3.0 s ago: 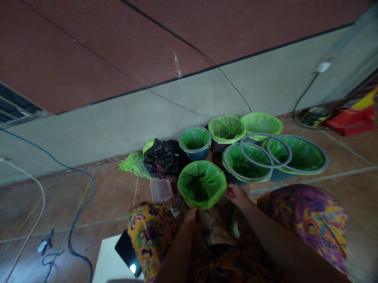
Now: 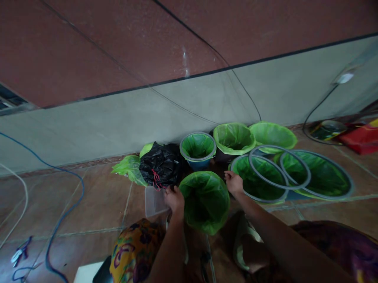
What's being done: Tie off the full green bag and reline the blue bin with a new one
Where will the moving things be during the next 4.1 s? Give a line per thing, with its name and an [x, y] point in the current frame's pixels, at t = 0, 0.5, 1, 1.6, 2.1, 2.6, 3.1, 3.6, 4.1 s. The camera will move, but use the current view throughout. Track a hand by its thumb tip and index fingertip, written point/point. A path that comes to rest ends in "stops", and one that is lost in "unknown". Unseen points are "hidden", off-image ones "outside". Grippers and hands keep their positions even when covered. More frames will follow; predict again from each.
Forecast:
blue plastic bin: [204, 204] [206, 205] [202, 205] [205, 205] [205, 206] [201, 198] [203, 199] [204, 198] [200, 197]
left hand: [174, 186]/[173, 185] [208, 173]/[209, 176] [191, 180]/[196, 172] [205, 170]/[205, 171] [202, 177]/[201, 174] [180, 166]/[180, 165] [193, 169]/[193, 171] [188, 178]/[185, 170] unknown
right hand: [226, 175]/[222, 173] [215, 178]/[214, 180] [218, 192]/[212, 187] [216, 174]/[214, 173] [216, 183]/[215, 181] [220, 182]/[223, 179] [205, 171]/[205, 172] [211, 174]/[210, 174] [214, 173]/[216, 171]

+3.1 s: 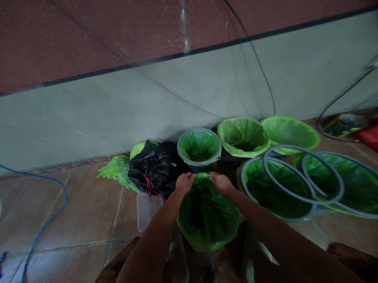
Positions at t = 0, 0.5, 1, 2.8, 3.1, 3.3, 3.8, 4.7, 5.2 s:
green plastic bin liner: [207, 212] [208, 209] [203, 209] [202, 205] [201, 207] [203, 207] [204, 210] stops
blue plastic bin: [207, 215] [208, 213] [203, 212] [203, 209] [201, 212] [203, 211] [205, 214] stops
left hand: [194, 175]/[194, 177] [188, 186]/[184, 176] unknown
right hand: [209, 178]/[208, 177] [215, 181]/[214, 180] [220, 182]/[222, 177] [227, 197]/[228, 198] [223, 194]/[230, 188] [206, 168]/[206, 171] [203, 177]/[203, 176] [222, 186]/[227, 180] [196, 171]/[195, 175]

